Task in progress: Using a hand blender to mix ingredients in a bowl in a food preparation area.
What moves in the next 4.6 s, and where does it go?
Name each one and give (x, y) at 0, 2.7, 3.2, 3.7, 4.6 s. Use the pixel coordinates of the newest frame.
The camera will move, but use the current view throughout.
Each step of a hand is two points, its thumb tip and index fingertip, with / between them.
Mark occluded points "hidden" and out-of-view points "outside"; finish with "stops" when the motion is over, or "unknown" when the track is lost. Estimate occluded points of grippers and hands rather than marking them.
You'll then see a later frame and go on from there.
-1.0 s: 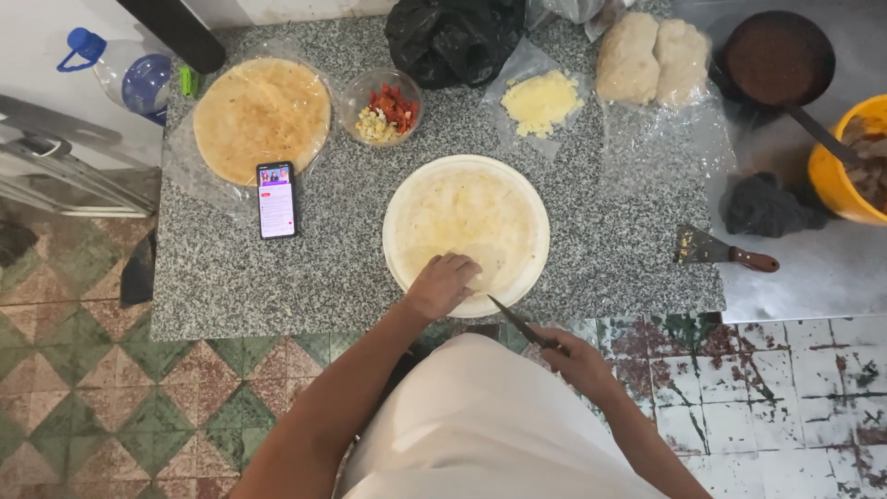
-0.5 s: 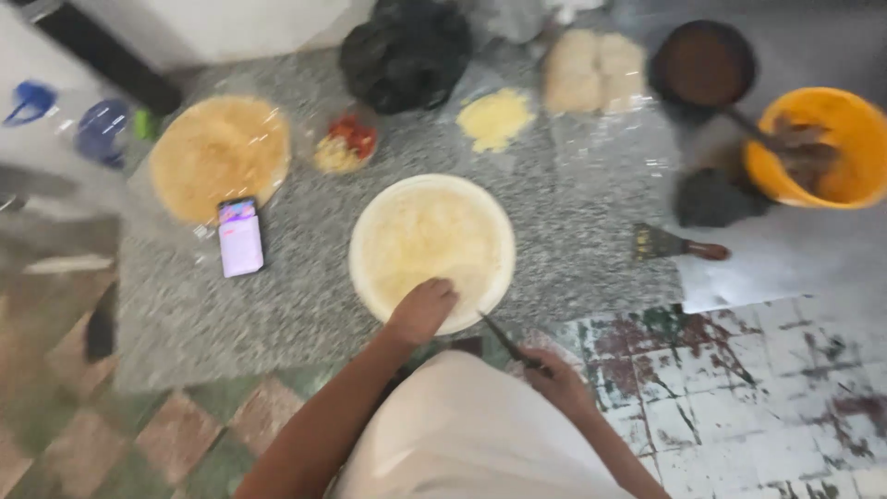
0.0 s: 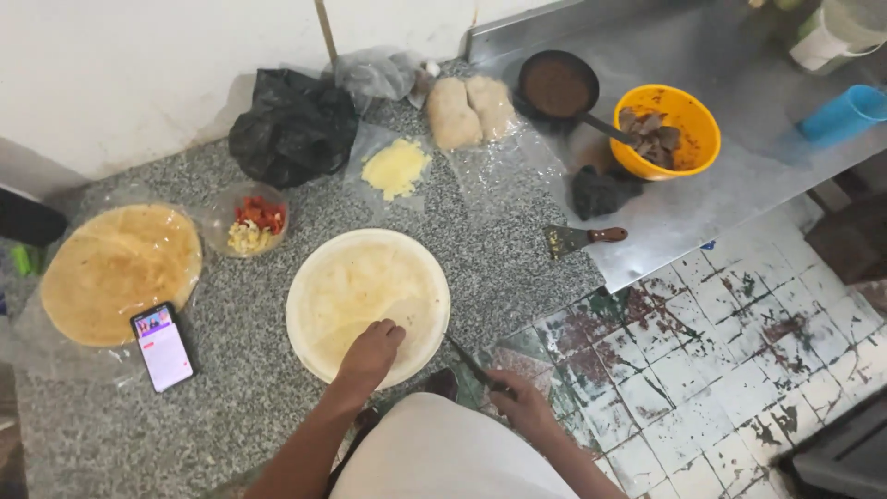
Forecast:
blue plastic cup with herbs: (843, 116) (843, 116) (817, 115) (791, 126) outside
left hand: (385, 348)/(398, 341) (768, 168)/(764, 182) (831, 96)/(823, 88) (787, 137)/(788, 93) outside

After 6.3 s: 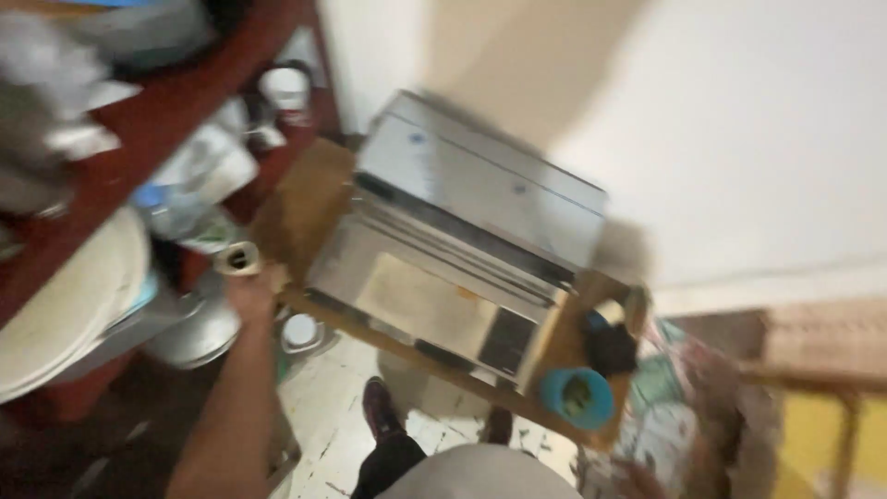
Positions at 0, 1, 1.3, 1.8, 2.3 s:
cream hand blender shaft: (249, 265) (517, 482) (630, 461) (602, 378) hidden
small black pad: (610, 347) (646, 361) (633, 353) (549, 375) hidden
left hand: (265, 273)/(252, 270) (526, 474)/(522, 461) (648, 472)/(624, 418) (599, 434)/(573, 377) (327, 309)/(310, 283)
right hand: (618, 488)/(614, 469) (655, 351)/(653, 359) (645, 355)/(630, 339) (576, 406)/(562, 347) unknown

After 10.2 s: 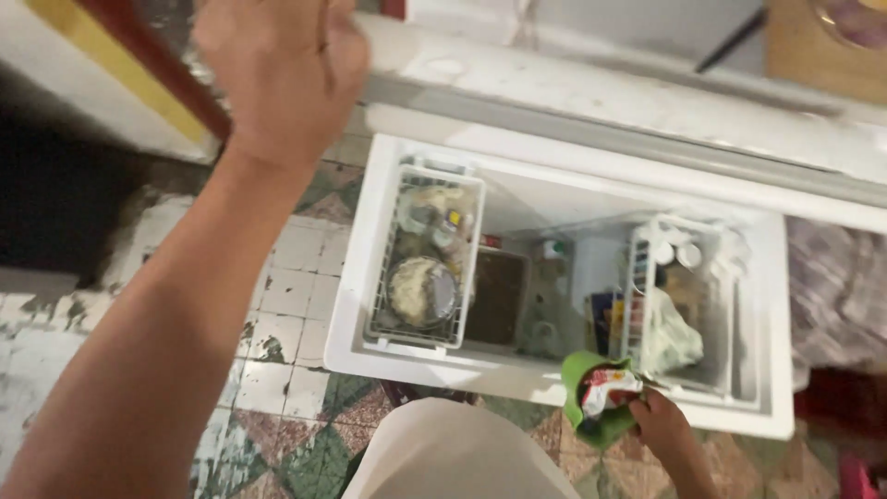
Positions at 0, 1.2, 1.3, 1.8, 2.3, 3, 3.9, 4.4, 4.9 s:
white chest freezer lid: (610, 104) (594, 337) (594, 384) hidden hidden hidden hidden hidden hidden
green pitcher holding a milk pouch: (601, 398) (573, 457) (534, 482) outside outside outside outside outside outside
left hand: (331, 5)/(320, 14) (358, 337)/(339, 308) (389, 381)/(377, 328) outside/(101, 471) outside outside outside outside outside
right hand: (637, 406)/(632, 414) (602, 483)/(598, 447) outside/(532, 473) outside unknown

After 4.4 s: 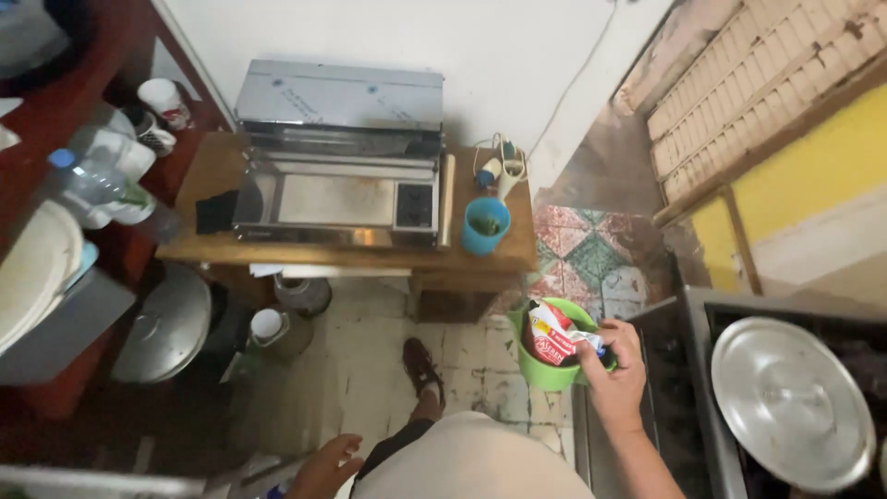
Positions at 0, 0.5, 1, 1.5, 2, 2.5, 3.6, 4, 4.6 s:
green pitcher holding a milk pouch: (557, 342) (562, 252) (563, 229) (570, 228) (555, 226) (545, 236) (532, 233) (532, 227) (529, 220)
left hand: (360, 456)/(361, 441) (424, 259)/(426, 253) (497, 200)/(495, 176) (510, 195)/(514, 180) (501, 204)/(505, 179) (507, 204)/(506, 184) (491, 189)/(496, 180) (454, 246)/(455, 251) (397, 326)/(401, 330)
right hand: (584, 344)/(591, 348) (583, 249)/(590, 253) (582, 229)/(589, 232) (586, 227)/(595, 230) (569, 225)/(578, 225) (556, 233)/(563, 229) (539, 222)/(543, 218) (537, 217)/(539, 211) (539, 209)/(545, 208)

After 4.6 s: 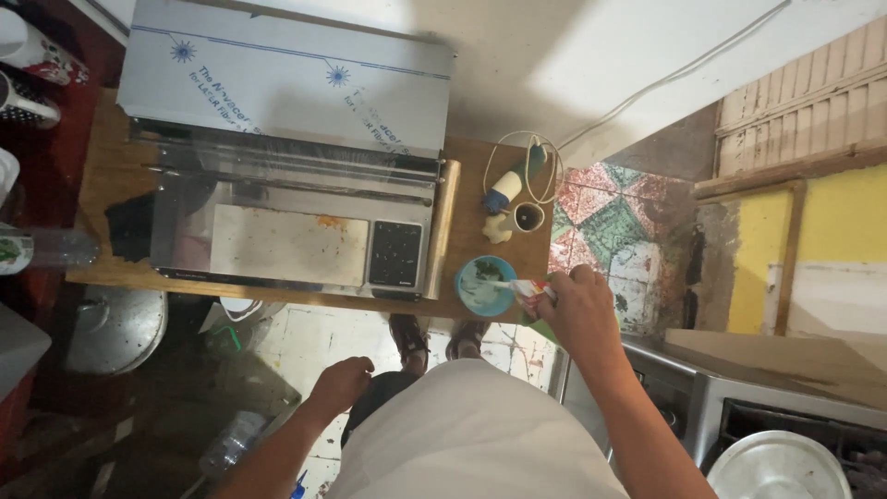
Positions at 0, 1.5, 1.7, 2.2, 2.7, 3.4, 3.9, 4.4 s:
green pitcher holding a milk pouch: (538, 305) (540, 305) (539, 303) (594, 316) (414, 374) outside outside hidden
left hand: (364, 374)/(370, 372) (358, 380)/(364, 377) (359, 379)/(364, 375) (430, 357)/(436, 347) (397, 434)/(383, 402) outside outside unknown
right hand: (553, 295)/(561, 300) (554, 296)/(566, 302) (552, 298)/(555, 286) (618, 321)/(631, 311) (453, 374)/(434, 337) outside/(269, 488) (477, 422)/(464, 406) (575, 283)/(565, 262)

